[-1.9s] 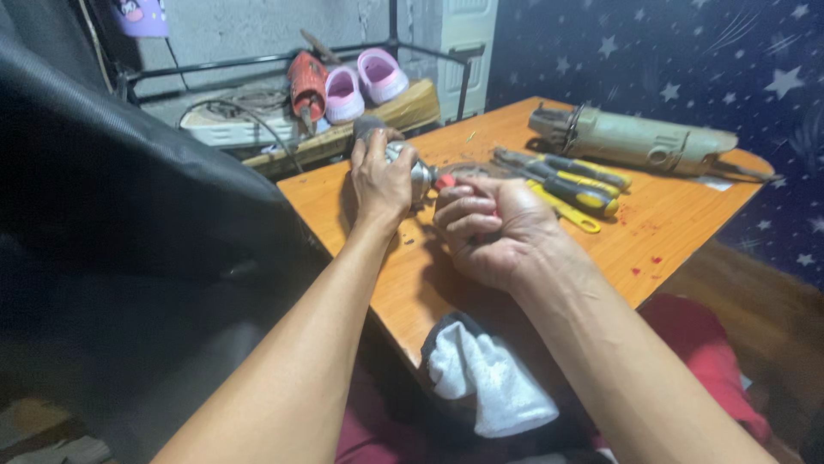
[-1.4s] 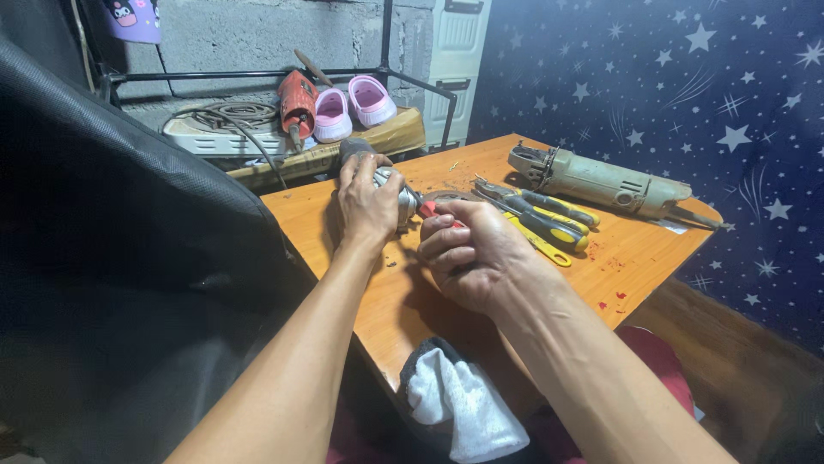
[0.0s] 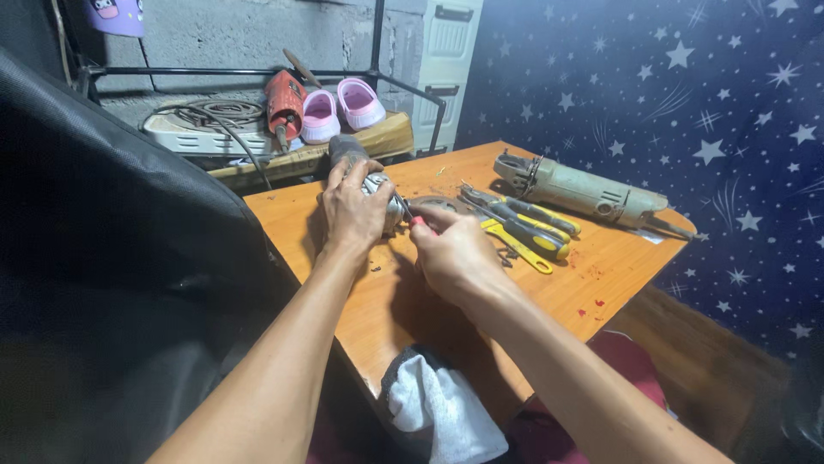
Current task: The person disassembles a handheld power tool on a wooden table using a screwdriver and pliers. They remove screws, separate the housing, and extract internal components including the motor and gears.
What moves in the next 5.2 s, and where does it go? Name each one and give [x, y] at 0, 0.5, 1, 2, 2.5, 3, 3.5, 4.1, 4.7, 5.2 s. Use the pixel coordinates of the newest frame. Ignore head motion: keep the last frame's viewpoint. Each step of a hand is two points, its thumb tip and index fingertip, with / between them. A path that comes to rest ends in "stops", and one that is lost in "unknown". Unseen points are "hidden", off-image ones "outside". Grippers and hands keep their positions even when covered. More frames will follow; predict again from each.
red-handled screwdriver: [417, 223] [412, 218] [413, 226] [432, 232] [411, 218] [409, 222] [414, 225] [412, 222] [402, 220] [411, 224]
right hand: [413, 221]/[409, 211] [414, 239]/[411, 210] [412, 242]/[415, 211] [443, 221]/[413, 214] [415, 208]/[423, 217] [414, 220]/[416, 231] [411, 230]/[422, 269] [427, 212]/[406, 221] [415, 216]/[409, 222] [407, 230]/[404, 242]

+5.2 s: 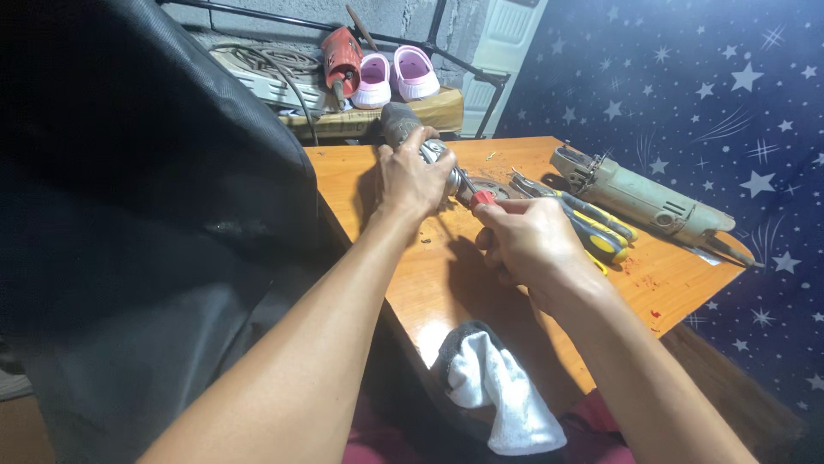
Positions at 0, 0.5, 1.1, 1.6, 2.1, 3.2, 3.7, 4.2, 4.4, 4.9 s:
red-handled screwdriver: [483, 200] [480, 204] [482, 201] [478, 202] [489, 188] [494, 193] [478, 197] [489, 191] [480, 197] [497, 190]
right hand: [480, 205]/[471, 217] [476, 216]/[485, 216] [494, 200]/[484, 202] [473, 208]/[476, 202] [505, 177]/[501, 180] [516, 191]/[495, 189] [482, 218]/[483, 203] [504, 178]/[490, 180] [484, 190]/[473, 195] [510, 171]/[485, 181]

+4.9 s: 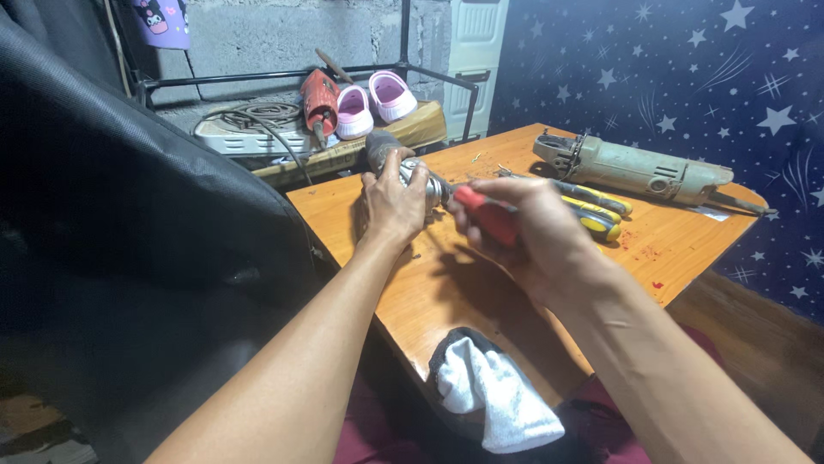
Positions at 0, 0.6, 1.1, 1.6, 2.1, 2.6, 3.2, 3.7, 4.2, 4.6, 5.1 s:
right hand: [474, 178]/[453, 191] [468, 226]/[463, 214] [484, 191]/[474, 191] [458, 207]/[460, 235] [494, 182]/[472, 187] [469, 217]/[475, 228] [465, 191]/[464, 195] [474, 193]/[453, 193] [478, 230]/[483, 231] [487, 193]/[469, 203] [465, 207]/[466, 215]

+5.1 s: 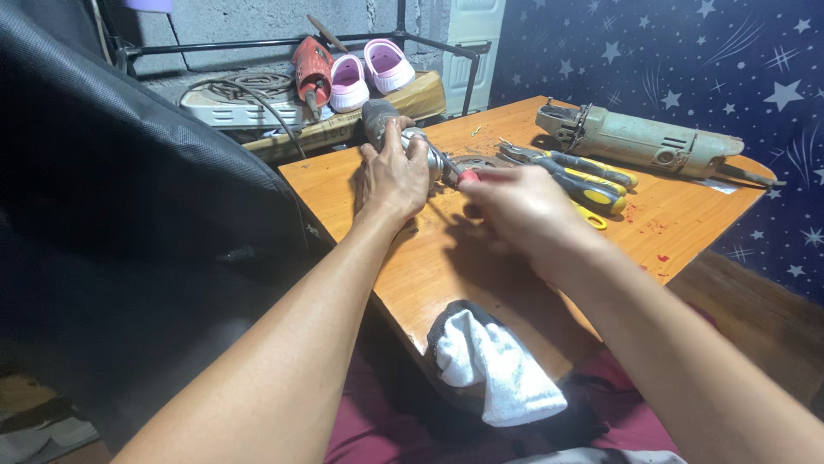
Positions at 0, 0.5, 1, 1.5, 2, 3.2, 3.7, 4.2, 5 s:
red-handled screwdriver: [469, 179] [466, 181] [474, 181] [479, 181] [493, 178] stops
left hand: [417, 135]/[406, 118] [417, 137]/[404, 120] [417, 138]/[406, 121] [423, 138]/[406, 118] [452, 159]/[410, 117] [455, 151]/[433, 132] [451, 150]/[430, 131] stops
right hand: [472, 179]/[472, 188] [470, 199]/[469, 203] [511, 170]/[478, 179] [486, 184]/[479, 186] [519, 171]/[505, 191] [523, 163]/[504, 170] [492, 192]/[499, 159] [521, 163]/[501, 177] [502, 190]/[506, 165]

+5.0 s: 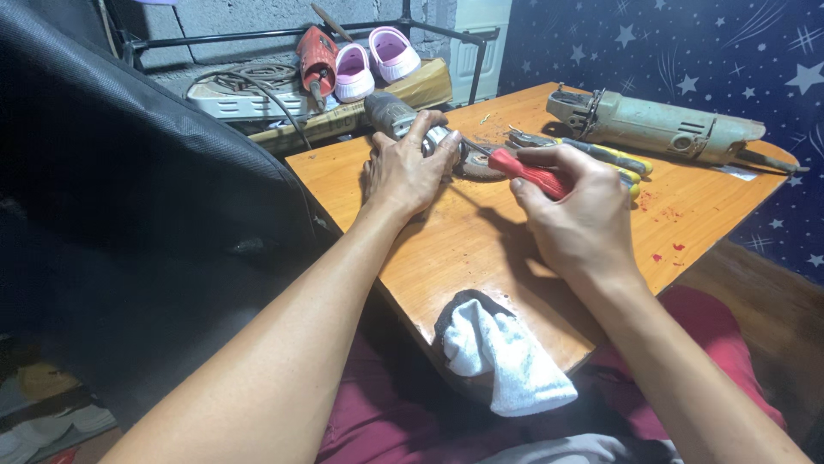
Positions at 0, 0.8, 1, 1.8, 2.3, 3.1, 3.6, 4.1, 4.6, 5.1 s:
right hand: [515, 178]/[520, 152] [506, 179]/[500, 150] [538, 144]/[527, 142] [540, 146]/[517, 158] [500, 188]/[508, 155] [525, 152]/[514, 184] [517, 136]/[523, 140] [498, 164]/[518, 138] [502, 174]/[521, 140] [498, 163]/[522, 144]

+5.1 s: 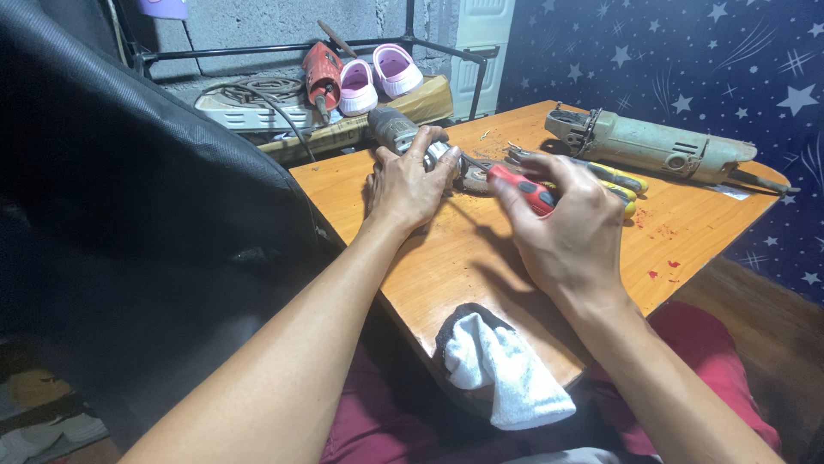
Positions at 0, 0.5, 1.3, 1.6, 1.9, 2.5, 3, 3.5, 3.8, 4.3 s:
right hand: [499, 176]/[522, 158] [494, 190]/[512, 164] [518, 174]/[519, 177] [501, 177]/[524, 165] [499, 182]/[504, 168] [494, 187]/[516, 158] [500, 187]/[519, 155] [508, 185]/[521, 187] [501, 183]/[504, 157] [499, 188]/[517, 152]

